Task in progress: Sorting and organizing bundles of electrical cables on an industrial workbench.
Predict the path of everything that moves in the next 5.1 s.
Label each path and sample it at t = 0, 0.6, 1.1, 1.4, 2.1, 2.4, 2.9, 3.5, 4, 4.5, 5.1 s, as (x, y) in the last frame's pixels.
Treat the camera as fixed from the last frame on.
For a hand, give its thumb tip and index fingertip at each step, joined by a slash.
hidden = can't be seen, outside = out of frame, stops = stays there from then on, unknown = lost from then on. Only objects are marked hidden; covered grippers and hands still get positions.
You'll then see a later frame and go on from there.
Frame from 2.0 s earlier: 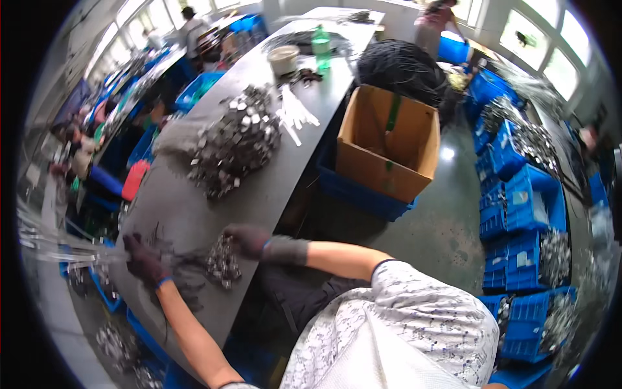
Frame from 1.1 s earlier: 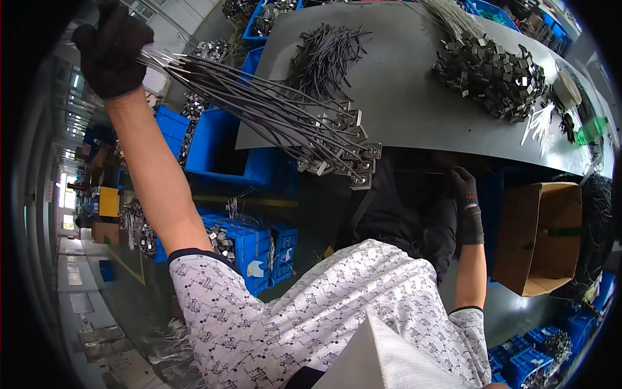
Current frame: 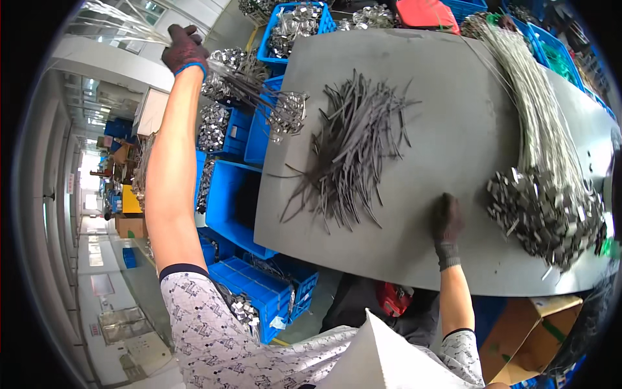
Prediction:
bundle of sleeved cables with metal ends: (233, 78) (274, 31) (280, 72) stops
white wire with metal end: hidden hidden hidden hidden hidden hidden hidden (499, 208) (498, 295) (469, 297) (457, 300)
thin black sleeve tube: hidden hidden hidden hidden hidden hidden hidden (374, 232) (401, 220) (417, 263) (451, 238)
left hand: (180, 26)/(197, 29) (251, 3)/(252, 7) (293, 118)/(285, 109) (307, 185)/(301, 181) (327, 215)/(314, 207) (348, 233)/(340, 230) (400, 237)/(395, 236) (396, 246)/(391, 241) (421, 237)/(416, 232) (441, 278)/(440, 278) (477, 255)/(478, 261)
right hand: (444, 202)/(447, 195) (447, 203)/(450, 197) (451, 209)/(455, 202) (444, 203)/(446, 196) (451, 280)/(454, 275) (451, 314)/(454, 309) (472, 309)/(476, 302) (494, 223)/(485, 224) (453, 349)/(457, 347) (420, 371)/(422, 366) (432, 364)/(435, 359)

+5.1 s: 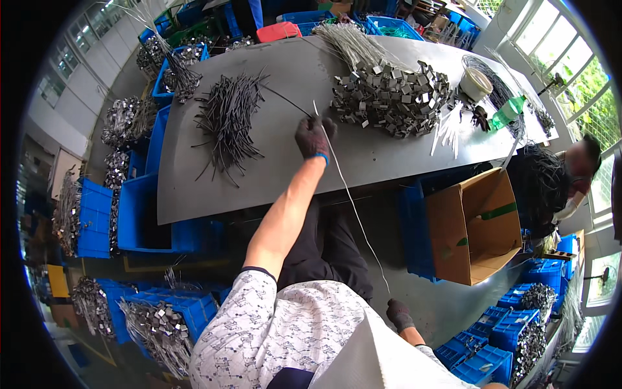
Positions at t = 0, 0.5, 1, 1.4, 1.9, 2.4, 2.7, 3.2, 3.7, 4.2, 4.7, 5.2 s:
white wire with metal end: (350, 197) (346, 215) (355, 211) (331, 94) (304, 90) stops
white wire with metal end: hidden hidden hidden hidden hidden hidden hidden hidden (389, 176) (361, 222) (338, 210) (333, 216)
thin black sleeve tube: (287, 99) (263, 114) (319, 120) (344, 143) (306, 123) stops
thin black sleeve tube: hidden hidden hidden hidden hidden hidden hidden (239, 172) (252, 159) (349, 170) (281, 109) (252, 97)
left hand: (319, 113)/(324, 120) (291, 118)/(296, 120) (329, 133)/(332, 141) (354, 181)/(351, 183) (287, 155)/(279, 151) (231, 176)/(224, 181) (236, 183)/(230, 187) (252, 180)/(251, 182) (265, 164)/(269, 165) (368, 192)/(368, 193) (308, 115)/(308, 115) (273, 100)/(276, 103)
right hand: (391, 307)/(390, 303) (390, 323)/(390, 318) (392, 324)/(392, 323) (358, 184)/(359, 176) (361, 122)/(371, 111) (374, 117)/(381, 114) (383, 119)/(393, 116) (370, 104)/(372, 104) (387, 249)/(389, 242) (377, 326)/(375, 316) (382, 316)/(380, 309) (385, 318)/(382, 310)

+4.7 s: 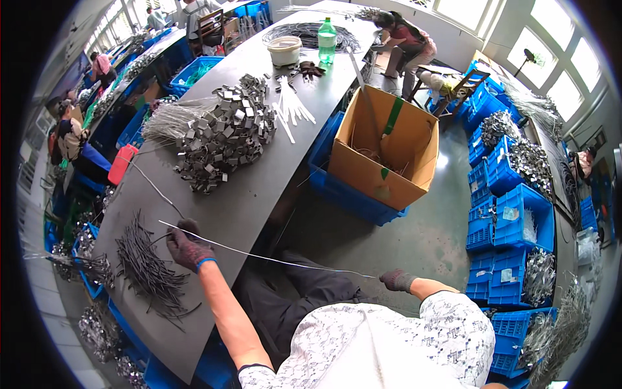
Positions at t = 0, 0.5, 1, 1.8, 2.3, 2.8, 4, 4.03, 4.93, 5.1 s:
white wire with metal end: (267, 259) (269, 267) (280, 260) (190, 204) (179, 198) (173, 197) stops
white wire with metal end: hidden hidden hidden hidden hidden hidden (253, 164) (257, 162) (302, 219) (293, 234)
thin black sleeve tube: (158, 239) (137, 249) (148, 213) (209, 216) (205, 217) (193, 222) stops
thin black sleeve tube: hidden hidden hidden hidden hidden (172, 313) (183, 312) (180, 309) (244, 214) (238, 207)
left hand: (175, 227)/(176, 226) (148, 238)/(152, 237) (191, 227)/(193, 225) (235, 227)/(237, 222) (232, 239)/(231, 238) (192, 292)/(194, 295) (211, 305)/(215, 305) (210, 304)/(213, 304) (286, 206)/(287, 206) (249, 200)/(253, 199)
right hand: (390, 282)/(384, 279) (393, 282)/(385, 279) (396, 284)/(388, 282) (272, 251)/(268, 246) (231, 241)/(232, 229) (213, 160)/(210, 146) (265, 173)/(272, 176) (271, 181)/(276, 181) (398, 300)/(397, 297) (404, 297)/(402, 295)

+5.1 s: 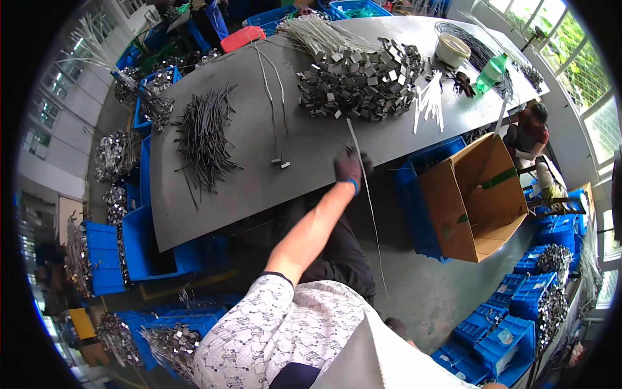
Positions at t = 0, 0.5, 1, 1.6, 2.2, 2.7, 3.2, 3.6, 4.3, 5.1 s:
white wire with metal end: (371, 209) (361, 214) (364, 214) (303, 92) (295, 112) (290, 96) stops
white wire with metal end: hidden hidden hidden hidden hidden hidden (395, 169) (375, 211) (354, 216) (351, 212)
thin black sleeve tube: (346, 149) (300, 100) (269, 100) (326, 153) (297, 135) (293, 129) stops
thin black sleeve tube: hidden hidden hidden hidden hidden hidden (241, 174) (326, 153) (312, 156) (254, 98)
left hand: (355, 150)/(359, 152) (331, 128)/(333, 128) (315, 137)/(316, 140) (345, 182)/(346, 183) (291, 157)/(291, 160) (252, 168)/(245, 174) (253, 172)/(254, 176) (361, 184)/(360, 184) (342, 191)/(343, 193) (301, 116)/(305, 119)
right hand: (386, 327)/(386, 324) (390, 318)/(389, 316) (390, 325)/(390, 323) (349, 206)/(349, 199) (329, 145)/(336, 140) (357, 110)/(363, 112) (394, 241)/(396, 238) (394, 313)/(395, 308) (401, 311)/(399, 306) (414, 312)/(412, 307)

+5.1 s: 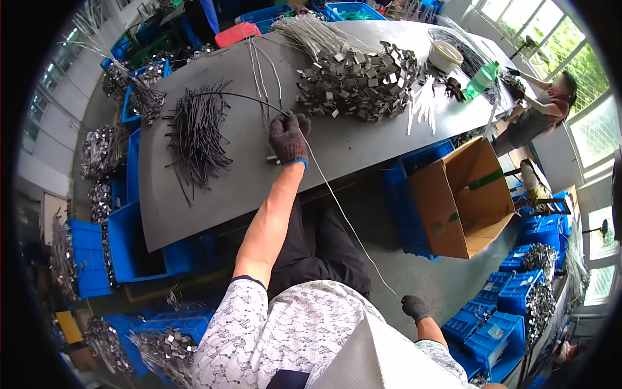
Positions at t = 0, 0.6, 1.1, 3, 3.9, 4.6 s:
white wire with metal end: (340, 209) (338, 211) (303, 101) (267, 92) stops
white wire with metal end: hidden hidden hidden (378, 116) (389, 195) (377, 201)
thin black sleeve tube: (241, 96) (283, 115) (318, 141) (268, 126) stops
thin black sleeve tube: hidden hidden hidden (201, 184) (226, 181) (352, 140)
left hand: (292, 114)/(295, 116) (311, 148)/(312, 151) (333, 178)/(327, 179) (216, 187)/(219, 192) (241, 189)/(243, 191) (374, 158)/(375, 161)
right hand: (406, 305)/(403, 301) (402, 302)/(403, 304) (341, 183)/(335, 182) (379, 114)/(377, 114) (394, 310)/(393, 311) (385, 321)/(385, 318)

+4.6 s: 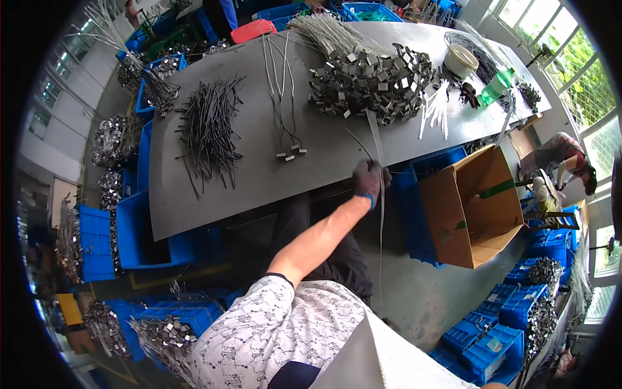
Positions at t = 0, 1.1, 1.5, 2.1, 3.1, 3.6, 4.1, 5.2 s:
white wire with metal end: (382, 204) (319, 114) (289, 93) (265, 87) stops
white wire with metal end: hidden hidden hidden (385, 124) (381, 196) (361, 201) (351, 206) (284, 151)
thin black sleeve tube: (359, 142) (328, 139) (306, 127) (280, 128) (280, 128) (280, 128) (280, 128) hidden
thin black sleeve tube: hidden hidden hidden hidden (344, 146) (284, 78) (296, 118) (239, 96)
left hand: (381, 161)/(382, 164) (339, 161)/(339, 165) (326, 159)/(325, 164) (233, 184)/(230, 184) (370, 179)/(370, 179) (322, 106)/(325, 111) (320, 135)/(321, 139) (262, 119)/(268, 119)
right hand: (384, 325)/(384, 322) (363, 229)/(361, 228) (321, 158)/(328, 146) (377, 117)/(377, 119) (383, 323)/(384, 321) (389, 318)/(389, 316) (394, 320)/(394, 318) (363, 249)/(368, 250)

